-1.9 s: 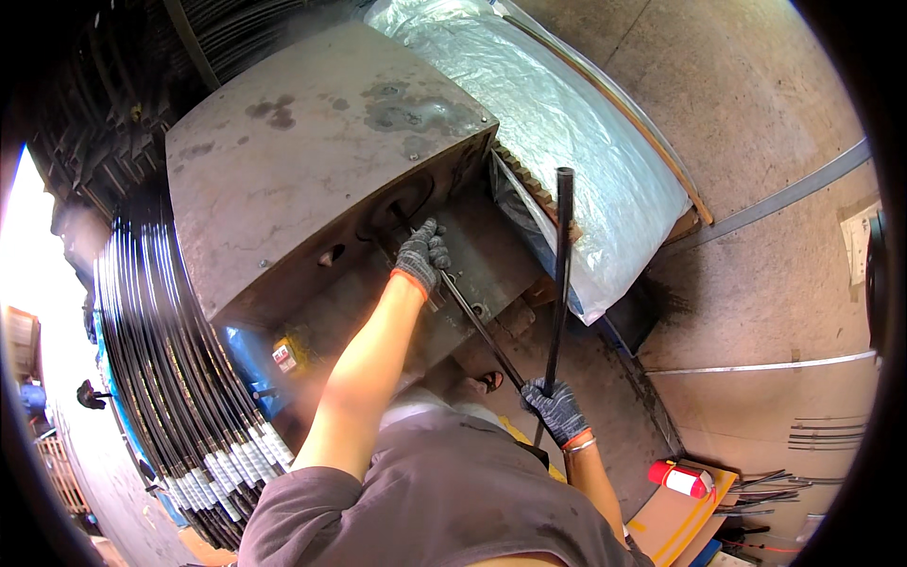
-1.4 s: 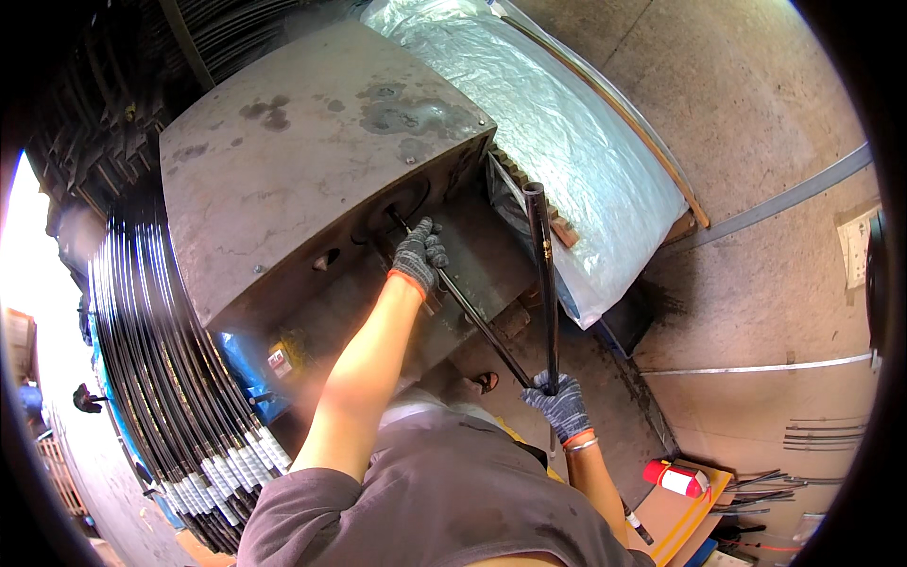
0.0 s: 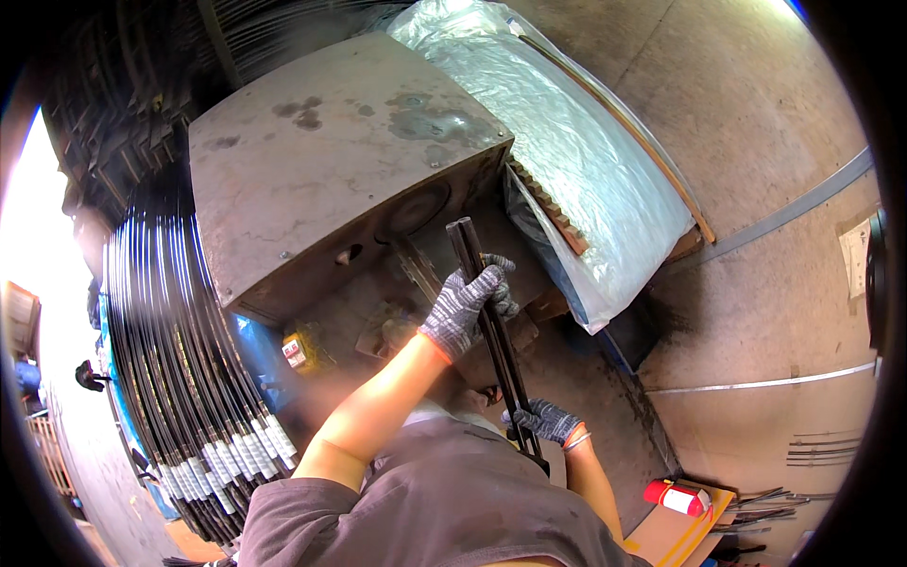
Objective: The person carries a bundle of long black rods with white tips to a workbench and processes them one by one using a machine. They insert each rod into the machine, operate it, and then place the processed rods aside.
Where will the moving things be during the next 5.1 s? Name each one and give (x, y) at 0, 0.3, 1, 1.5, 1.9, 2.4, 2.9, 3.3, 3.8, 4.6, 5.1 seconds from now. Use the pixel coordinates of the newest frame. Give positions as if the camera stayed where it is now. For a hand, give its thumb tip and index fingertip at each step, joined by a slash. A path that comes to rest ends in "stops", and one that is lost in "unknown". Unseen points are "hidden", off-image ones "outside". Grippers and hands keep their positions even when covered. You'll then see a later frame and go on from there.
pair of long black rods with white bands: (510, 383) (517, 393) (578, 232) (575, 146) (562, 141) (568, 150) (561, 169) stops
pair of long black rods with white bands: hidden hidden hidden hidden (230, 360) (235, 333) (152, 287) (252, 233) (402, 334) (473, 374) (470, 369)
left hand: (497, 269)/(508, 269) (492, 262)/(499, 268) (526, 274)/(525, 251) (352, 359)/(346, 345) (268, 377)/(236, 370) (261, 361)/(243, 353) (183, 296)/(162, 278) (407, 305)/(402, 265) (287, 247)/(285, 244) (438, 275)/(435, 281) (437, 274)/(433, 283)
right hand: (513, 416)/(507, 421) (513, 432)/(516, 423) (619, 418)/(629, 421) (638, 260)/(657, 264) (651, 266)/(673, 258) (650, 329)/(665, 323) (571, 321)/(587, 300) (459, 328)/(467, 297) (543, 414)/(554, 398) (487, 354)/(491, 356) (476, 343)/(476, 353)

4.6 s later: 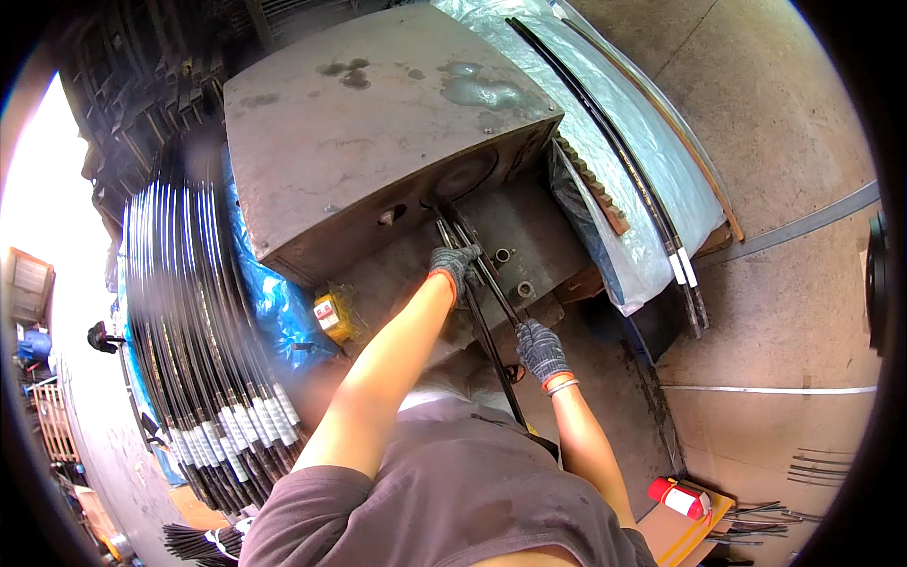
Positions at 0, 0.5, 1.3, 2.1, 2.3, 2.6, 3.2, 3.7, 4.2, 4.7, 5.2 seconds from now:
pair of long black rods with white bands: (507, 347) (506, 342) (511, 342) (512, 339) (512, 337) (512, 337) (512, 338) (513, 337) (511, 338) (526, 345) (527, 339)
right hand: (522, 328)/(524, 331) (512, 316)/(511, 327) (510, 313)/(509, 322) (507, 309)/(508, 317) (506, 309)/(507, 316) (506, 308)/(506, 313) (508, 302)/(504, 310) (506, 305)/(507, 313) (505, 305)/(509, 309) (517, 341)/(515, 344) (513, 316)/(512, 321)

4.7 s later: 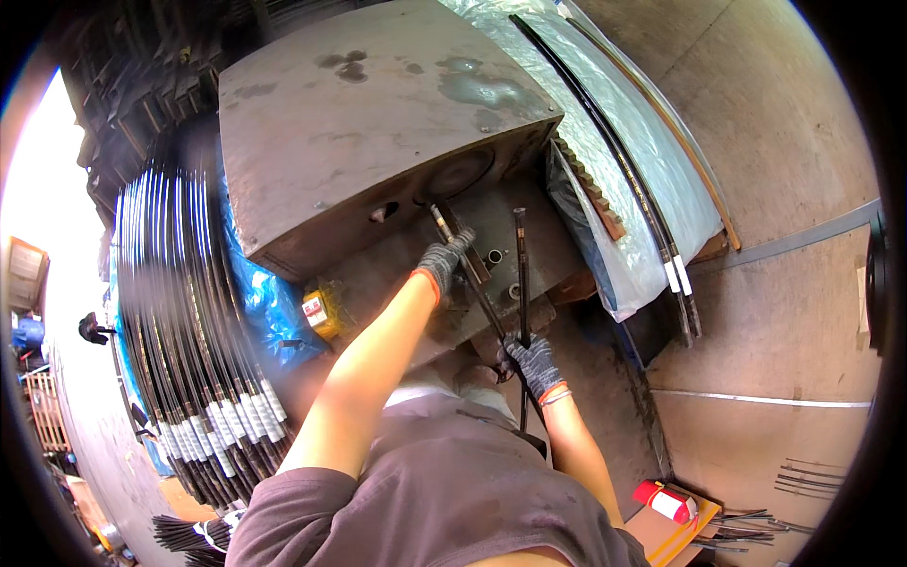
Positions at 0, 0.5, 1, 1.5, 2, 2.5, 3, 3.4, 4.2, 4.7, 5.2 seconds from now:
pair of long black rods with white bands: (514, 347) (515, 340) (514, 334) (515, 332) (513, 332) (513, 331) (513, 329) (514, 328) (512, 342) (465, 356) (461, 352)
left hand: (466, 231)/(468, 245) (466, 239)/(459, 250) (470, 238)/(452, 246) (466, 236)/(453, 248) (470, 234)/(452, 247) (464, 233)/(462, 247) (464, 233)/(461, 247) (467, 233)/(460, 246) (458, 234)/(448, 240) (420, 259)/(434, 260) (408, 252)/(421, 258)
right hand: (505, 342)/(503, 345) (502, 317)/(501, 321) (498, 314)/(499, 320) (496, 311)/(497, 316) (493, 310)/(495, 312) (493, 306)/(494, 306) (496, 304)/(496, 304) (495, 306)/(497, 306) (492, 324)/(494, 328) (454, 340)/(455, 355) (445, 331)/(442, 346)

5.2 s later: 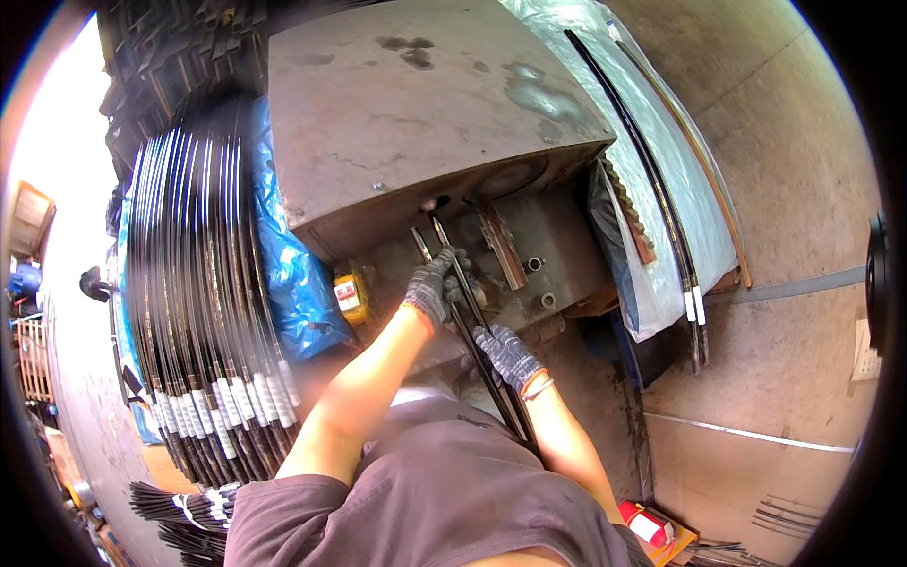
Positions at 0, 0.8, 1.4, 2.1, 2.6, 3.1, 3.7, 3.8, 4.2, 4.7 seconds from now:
pair of long black rods with white bands: (489, 354) (493, 361) (495, 361) (528, 366) (545, 357) (548, 347) (549, 345) (546, 347) (573, 372) (569, 365)
left hand: (449, 248)/(461, 256) (456, 243)/(472, 253) (457, 226)/(456, 247) (507, 255)/(512, 264) (524, 235)/(530, 243) (520, 225)/(526, 234) (521, 220)/(527, 232) (522, 218)/(529, 232) (525, 202)/(529, 216) (524, 203)/(528, 215)
right hand: (476, 331)/(469, 346) (488, 354)/(482, 369) (483, 361)/(480, 364) (530, 331)/(530, 329) (551, 338)/(547, 345) (552, 328)/(550, 338) (549, 326)/(553, 336) (549, 329)/(554, 335) (562, 370)/(556, 375) (557, 354)/(556, 360)

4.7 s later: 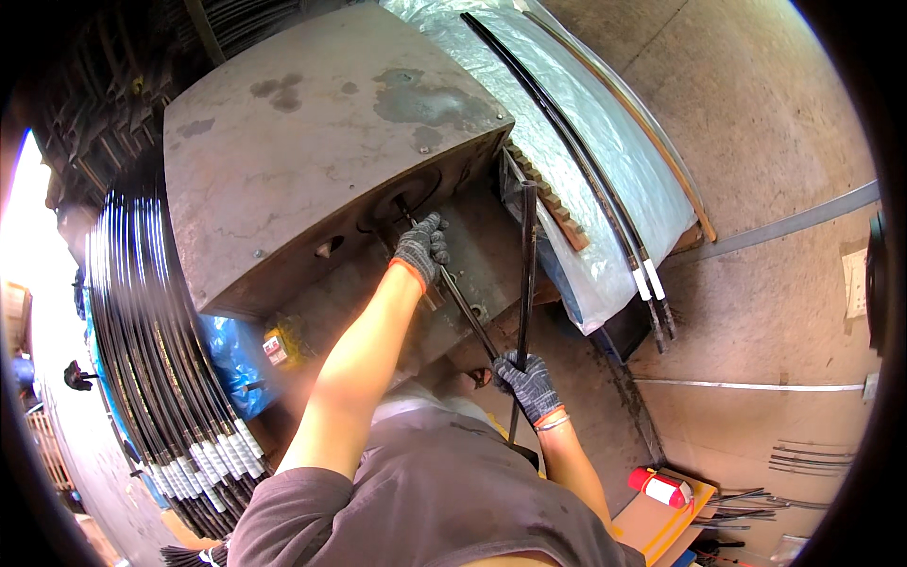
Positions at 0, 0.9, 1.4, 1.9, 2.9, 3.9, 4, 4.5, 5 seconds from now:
pair of long black rods with white bands: (512, 374) (517, 373) (505, 371) (501, 362) (567, 180) (562, 132) (561, 133) (556, 143) (570, 167)
pair of long black rods with white bands: hidden hidden hidden hidden hidden (192, 358) (190, 357) (182, 344) (245, 242)
left hand: (435, 213)/(441, 225) (433, 207)/(440, 219) (476, 251)/(489, 243) (490, 265)/(501, 267) (426, 271)/(432, 255) (203, 360)/(179, 348) (199, 359)/(182, 350) (189, 352)/(185, 349) (317, 266)/(315, 246)
right hand: (496, 365)/(497, 371) (499, 362)/(501, 368) (505, 381)/(497, 389) (504, 408)/(498, 401) (615, 282)/(633, 280) (651, 311)/(669, 300) (650, 318)/(668, 307) (628, 318)/(643, 304) (450, 332)/(467, 290)

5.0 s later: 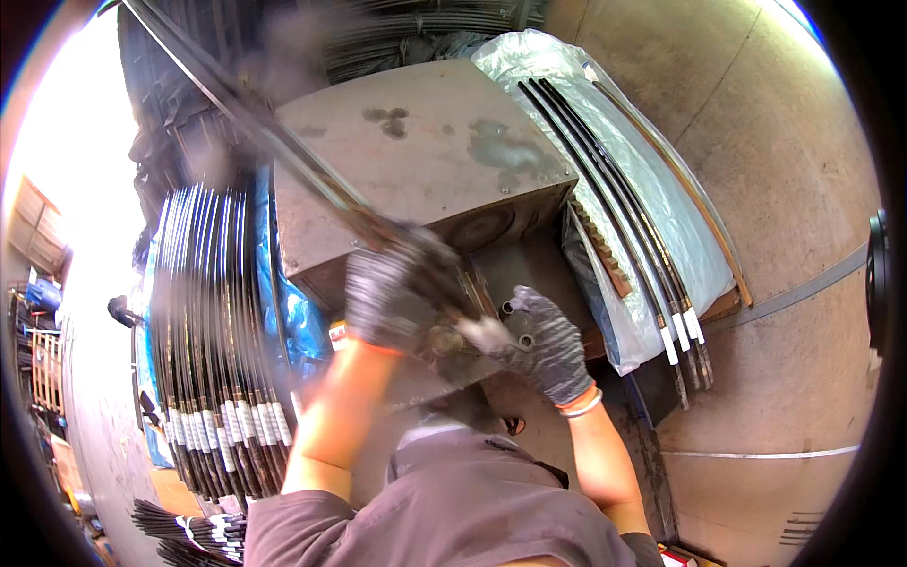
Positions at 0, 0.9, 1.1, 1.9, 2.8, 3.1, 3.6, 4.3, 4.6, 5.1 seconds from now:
pair of long black rods with white bands: (361, 220) (494, 357) (509, 397) (501, 388) stops
left hand: (416, 251)/(415, 238) (434, 252)/(433, 256) (476, 301)/(477, 304) (483, 294)/(480, 300) stops
right hand: (506, 339)/(525, 303) (566, 466)/(580, 459) (527, 425)/(533, 417) (509, 358)/(503, 367) (506, 361)/(503, 364) (506, 358)/(505, 361) (504, 357)/(504, 359) (504, 354)/(504, 357) stops

